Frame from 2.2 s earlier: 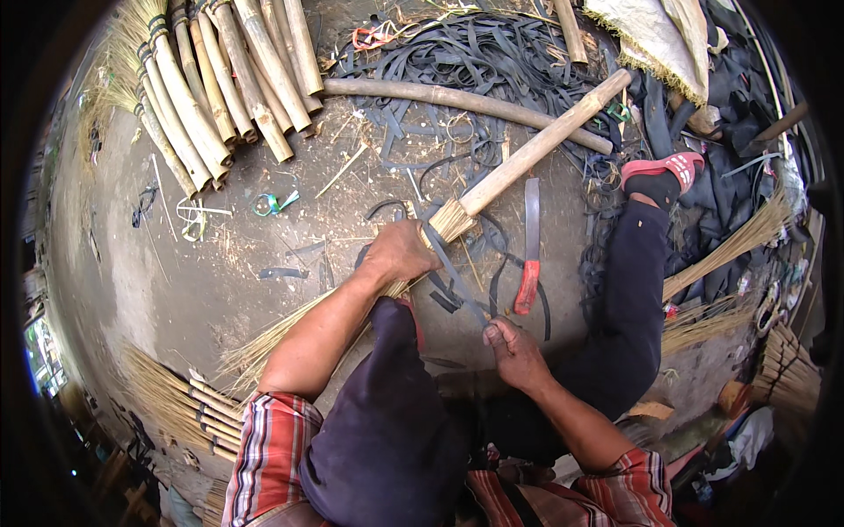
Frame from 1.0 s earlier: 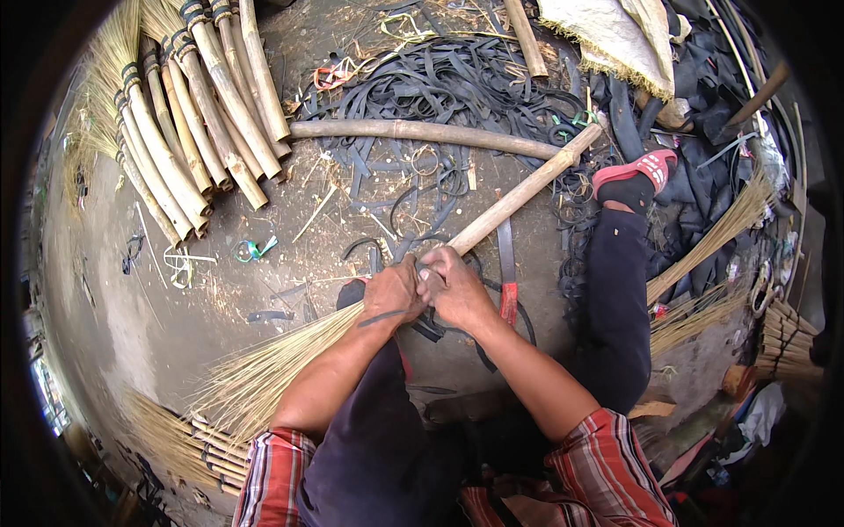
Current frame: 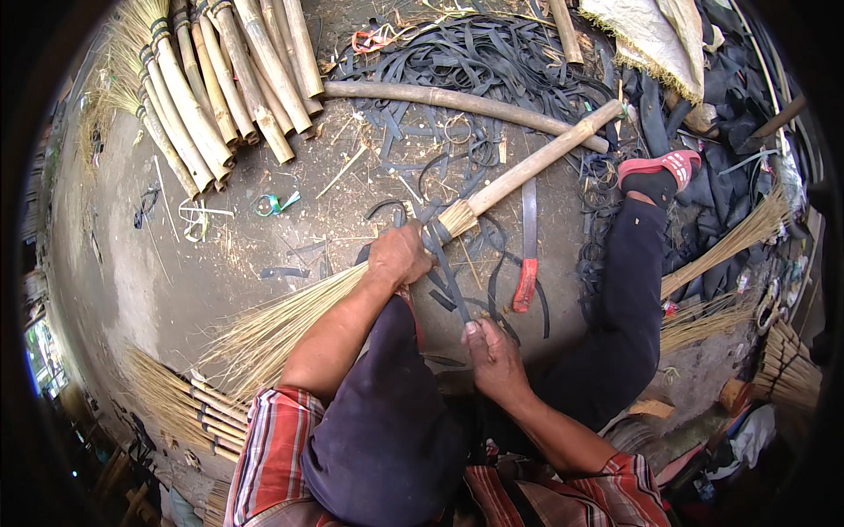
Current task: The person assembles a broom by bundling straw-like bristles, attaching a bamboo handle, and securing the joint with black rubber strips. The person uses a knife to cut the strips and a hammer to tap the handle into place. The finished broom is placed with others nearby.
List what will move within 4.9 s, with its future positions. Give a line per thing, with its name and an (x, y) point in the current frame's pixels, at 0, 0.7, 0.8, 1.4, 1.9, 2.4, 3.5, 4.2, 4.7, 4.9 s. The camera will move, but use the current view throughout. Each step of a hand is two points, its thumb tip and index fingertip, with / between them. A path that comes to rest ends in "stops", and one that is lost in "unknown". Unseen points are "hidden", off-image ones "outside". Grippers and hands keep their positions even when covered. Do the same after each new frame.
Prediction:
straw broom with bamboo handle: (442, 229) (463, 279) (460, 257) (446, 237) (448, 233) (471, 268) (442, 239) stops
black rubber strip: (448, 274) (451, 286) (447, 265) (440, 238) (449, 254) (458, 277) (439, 241) stops
left hand: (428, 256)/(411, 236) (452, 323)/(460, 312) (454, 301)/(455, 278) (442, 264)/(429, 233) (447, 251)/(421, 234) (456, 275)/(459, 278) (449, 264)/(431, 238) (445, 248)/(431, 236) (434, 261)/(420, 243) (434, 282)/(421, 246)
right hand: (471, 326)/(468, 336) (451, 261)/(453, 260) (457, 258)/(456, 246) (446, 237)/(440, 251) (476, 297)/(483, 312) (473, 261)/(468, 251) (460, 250)/(469, 251) (448, 260)/(459, 251) (457, 258)/(463, 247) (456, 258)/(461, 238)

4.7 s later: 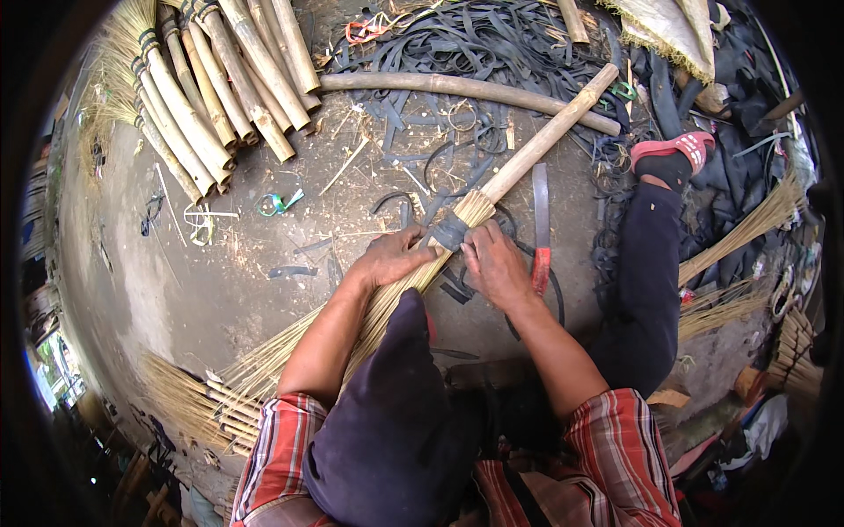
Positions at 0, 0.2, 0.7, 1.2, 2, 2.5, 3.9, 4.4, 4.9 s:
straw broom with bamboo handle: (450, 233) (452, 232) (455, 237) (460, 237) (449, 210) (453, 215) (454, 217) (458, 219) (451, 219)
black rubber strip: (450, 233) (452, 231) (451, 233) (462, 235) (449, 210) (452, 219) (461, 219) (460, 224) (449, 223)
left hand: (443, 254)/(429, 235) (444, 276)/(429, 239) (446, 278)/(423, 245) (450, 277)/(430, 243) (441, 261)/(415, 223) (434, 265)/(436, 245) (450, 260)/(423, 228) (448, 264)/(427, 221) (440, 265)/(437, 230)
right hand: (467, 250)/(472, 239) (466, 250)/(470, 230) (451, 228)/(447, 218) (451, 192)/(453, 188) (457, 240)/(459, 240) (477, 246)/(485, 247) (498, 235)/(501, 232) (488, 256)/(490, 254) (484, 271)/(484, 270)

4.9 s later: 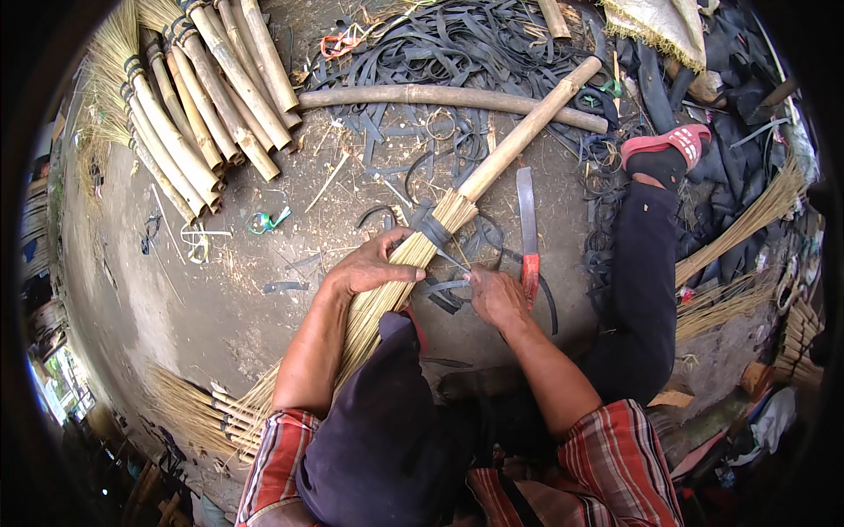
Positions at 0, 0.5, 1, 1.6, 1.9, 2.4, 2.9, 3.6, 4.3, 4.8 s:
straw broom with bamboo handle: (434, 231) (409, 205) (430, 225) (448, 237) (445, 238) (438, 241) (432, 242) (425, 239) (422, 241) (430, 241)
black rubber strip: (435, 233) (409, 203) (430, 225) (448, 237) (445, 238) (438, 241) (432, 242) (425, 239) (422, 241) (430, 241)
knife with red handle: (529, 244) (529, 244) (534, 246) (569, 233) (551, 239) (534, 273) (499, 293) (508, 297) (517, 304) (510, 301)
left hand: (424, 278)/(421, 241) (401, 244)/(407, 220) (420, 275)/(407, 232) (428, 273)/(409, 238) (421, 273)/(407, 244) (418, 273)/(402, 247) (421, 270)/(397, 238) (418, 267)/(396, 240) (410, 266)/(395, 244) (420, 269)/(400, 241)
right hand: (472, 280)/(472, 278) (481, 340)/(484, 332) (514, 277)/(536, 267) (542, 255)/(553, 252) (528, 262)/(538, 259) (515, 271)/(524, 269) (501, 289)/(511, 277) (501, 287)/(515, 277) (496, 287)/(509, 281) (493, 286)/(504, 281)

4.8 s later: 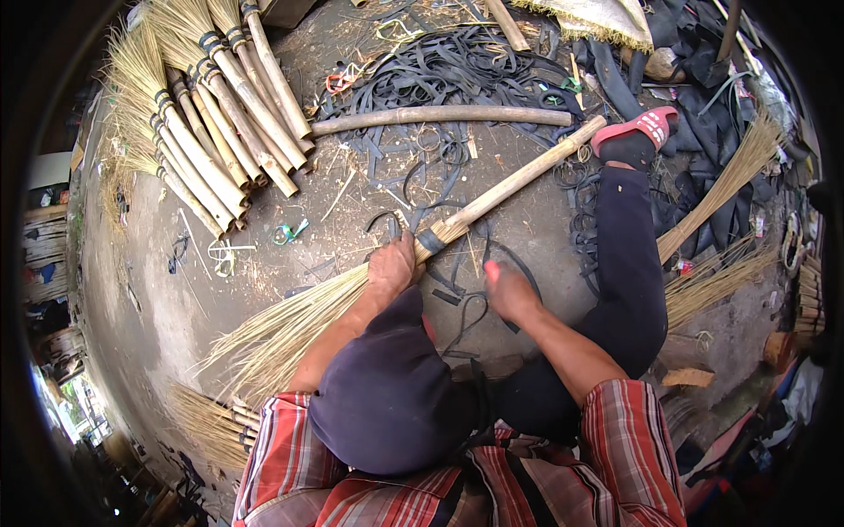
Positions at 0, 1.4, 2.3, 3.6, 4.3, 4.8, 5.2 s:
straw broom with bamboo handle: (430, 241) (423, 243) stops
black rubber strip: (430, 241) (423, 243) stops
knife with red handle: (489, 261) (500, 254) (487, 259) (487, 261) (474, 265) (459, 266) (476, 260)
right hand: (489, 275)/(501, 272) (487, 277)/(497, 273) (485, 275)/(501, 269) (481, 280)/(492, 274) (472, 289)/(487, 278) (472, 297)/(485, 288) (471, 286)/(486, 278)

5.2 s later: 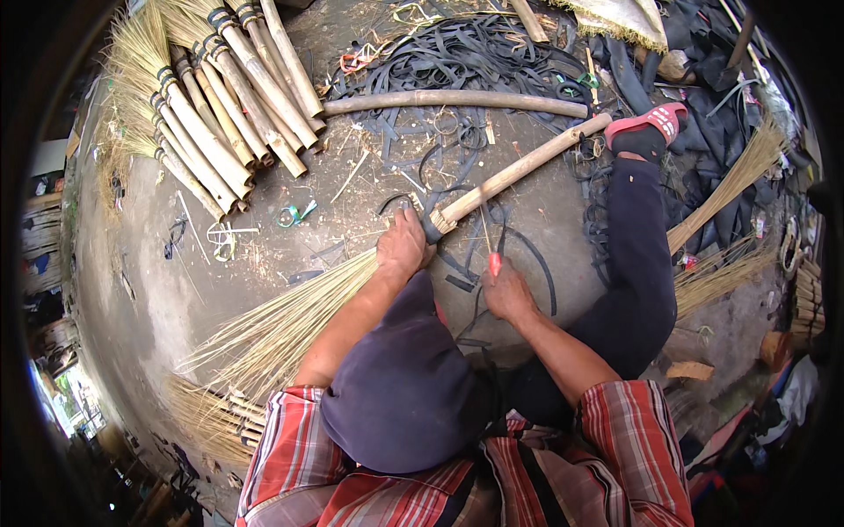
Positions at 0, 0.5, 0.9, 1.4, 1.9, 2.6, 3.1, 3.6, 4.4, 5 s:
knife with red handle: (491, 246) (491, 248) (467, 257) (469, 257) (493, 246) (476, 249) (471, 251) (469, 253) (480, 248) (492, 239)

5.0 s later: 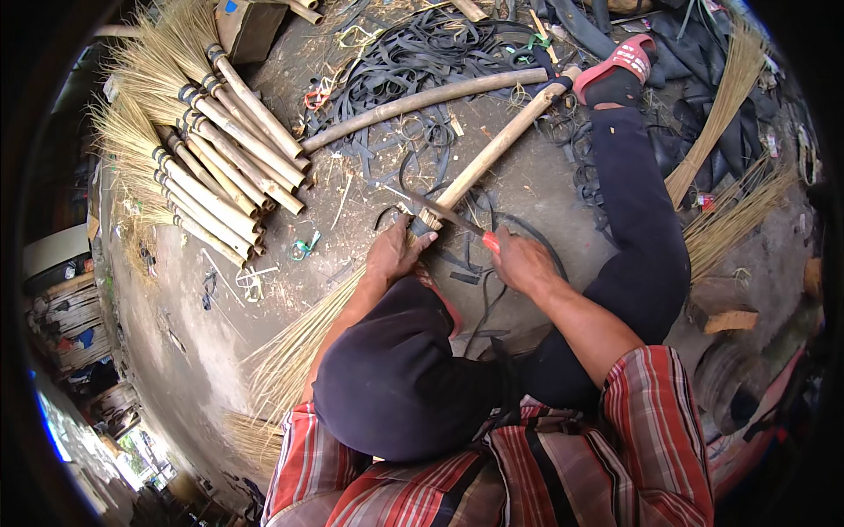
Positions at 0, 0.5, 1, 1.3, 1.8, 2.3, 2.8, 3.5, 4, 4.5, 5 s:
straw broom with bamboo handle: (422, 227) (423, 226) (423, 225) (431, 221) (434, 219) (432, 214) (437, 216) (431, 222) (434, 227) (434, 223) (438, 221)
black rubber strip: (421, 227) (423, 226) (423, 225) (434, 218) (436, 216) (434, 211) (439, 213) (441, 211) (446, 213) stops
knife with red handle: (475, 229) (482, 232) (549, 183) (537, 184) stops
black rubber strip: (485, 303) (485, 303) (485, 303) (485, 303) (485, 303) (479, 307) (491, 193) (422, 219) (410, 217) (402, 215) (405, 212)
left hand: (435, 239)/(407, 218) (435, 244)/(407, 220) (426, 262)/(401, 227) (430, 255)/(407, 220) (433, 258)/(407, 220) (425, 255)/(400, 224) (430, 260)/(405, 227) (434, 259)/(408, 223) (437, 259)/(407, 229) (427, 259)/(405, 237) (436, 253)/(416, 224)
right hand: (497, 253)/(504, 241) (496, 257)/(506, 245) (539, 202)/(556, 196) (484, 262)/(488, 250) (481, 294)/(477, 292) (492, 285)/(490, 282) (527, 142)/(527, 140) (432, 229)/(433, 238) (431, 230)/(435, 232) (423, 228)/(428, 237) (432, 234)/(435, 247)

